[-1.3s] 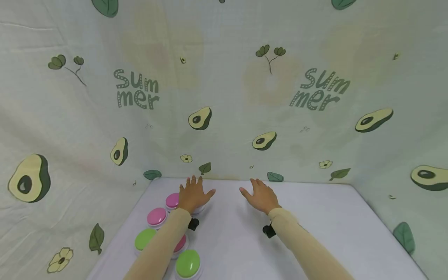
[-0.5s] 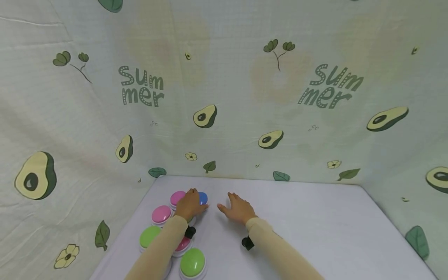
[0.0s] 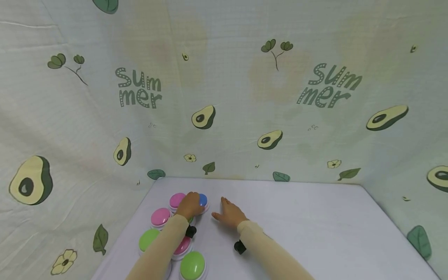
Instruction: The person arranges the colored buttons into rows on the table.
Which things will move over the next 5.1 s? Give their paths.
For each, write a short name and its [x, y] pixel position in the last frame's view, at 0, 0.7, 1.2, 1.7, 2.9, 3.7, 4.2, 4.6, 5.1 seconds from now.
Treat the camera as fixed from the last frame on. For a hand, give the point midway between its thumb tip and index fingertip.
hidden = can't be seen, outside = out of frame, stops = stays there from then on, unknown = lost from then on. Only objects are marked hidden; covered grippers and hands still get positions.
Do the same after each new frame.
blue button with white base: [200, 201] [201, 203] [205, 205] [207, 205] [234, 205] [254, 209] stops
left hand: [201, 206] [199, 207] [202, 210] [204, 212] [233, 210] [251, 215] stops
right hand: [218, 208] [213, 209] [210, 209] [211, 210] [240, 208] [259, 214] stops

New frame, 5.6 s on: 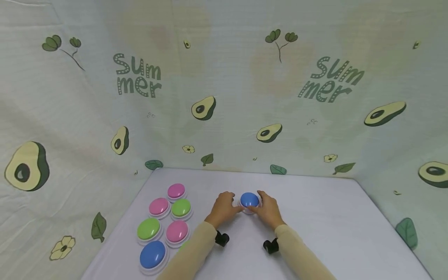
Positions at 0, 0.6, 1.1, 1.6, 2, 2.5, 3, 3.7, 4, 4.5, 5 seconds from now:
green button with white base: [181, 208] [181, 208] [181, 208] [183, 206] [186, 207] [195, 208] [200, 209] [215, 201] [229, 196] [252, 193] [272, 194]
left hand: [240, 205] [201, 200] [182, 208] [180, 210] [182, 212] [191, 213] [196, 214] [211, 205] [225, 201] [249, 198] [269, 198]
right hand: [255, 202] [233, 196] [203, 203] [200, 209] [199, 211] [199, 213] [203, 213] [218, 204] [232, 199] [256, 197] [276, 198]

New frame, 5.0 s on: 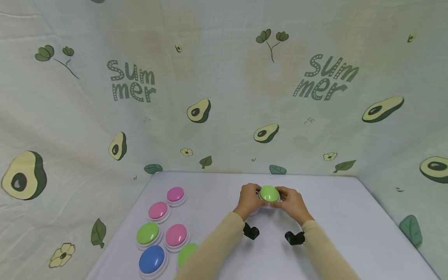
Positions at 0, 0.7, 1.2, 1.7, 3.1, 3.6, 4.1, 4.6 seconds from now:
green button with white base: [270, 195] [278, 203] stops
left hand: [267, 199] [276, 208] [275, 209] [274, 211] [230, 212] [183, 219] [175, 234] [174, 240]
right hand: [275, 198] [284, 206] [283, 207] [283, 207] [244, 206] [199, 216] [188, 228] [184, 234]

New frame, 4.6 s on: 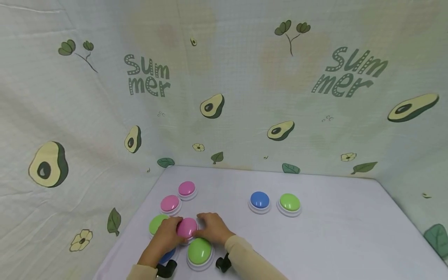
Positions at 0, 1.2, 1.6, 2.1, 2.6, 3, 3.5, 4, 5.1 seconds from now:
pink button with white base: [188, 229] [195, 216] [208, 210] [229, 204] [257, 199] [279, 200] [301, 203] [321, 206] [320, 208]
left hand: [184, 234] [191, 220] [204, 214] [226, 207] [255, 204] [277, 204] [298, 207] [319, 216] [323, 222]
right hand: [195, 229] [198, 220] [212, 214] [234, 207] [264, 203] [287, 204] [309, 207] [329, 210] [329, 211]

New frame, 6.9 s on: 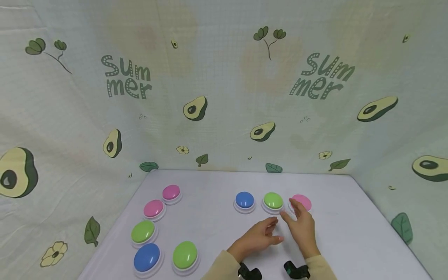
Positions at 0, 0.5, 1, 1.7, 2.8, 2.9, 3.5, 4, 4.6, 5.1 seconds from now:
green button with white base: [185, 256] [185, 255] [185, 255] [185, 256] [204, 243] [208, 241] [243, 226] [277, 217] [311, 214] [328, 212]
left hand: [284, 232] [215, 235] [186, 256] [181, 262] [202, 249] [206, 246] [241, 229] [274, 220] [308, 217] [325, 219]
right hand: [289, 208] [237, 224] [198, 242] [189, 258] [207, 247] [212, 244] [248, 228] [284, 220] [321, 220] [339, 219]

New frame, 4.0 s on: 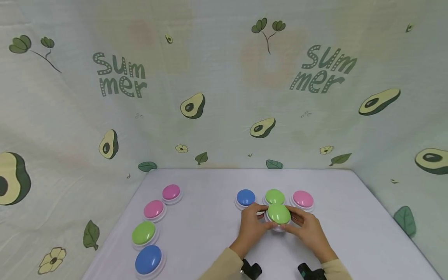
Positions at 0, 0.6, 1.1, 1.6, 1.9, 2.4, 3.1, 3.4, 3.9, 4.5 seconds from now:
green button with white base: [279, 215] [313, 211] [330, 209] [333, 207] [331, 203] stops
left hand: [276, 219] [311, 214] [328, 216] [336, 221] [335, 219] [335, 218] [335, 217] [336, 218] [326, 219] [271, 207]
right hand: [286, 218] [324, 217] [342, 215] [345, 212] [344, 209] [344, 208] [343, 207] [344, 207] [330, 204] [274, 200]

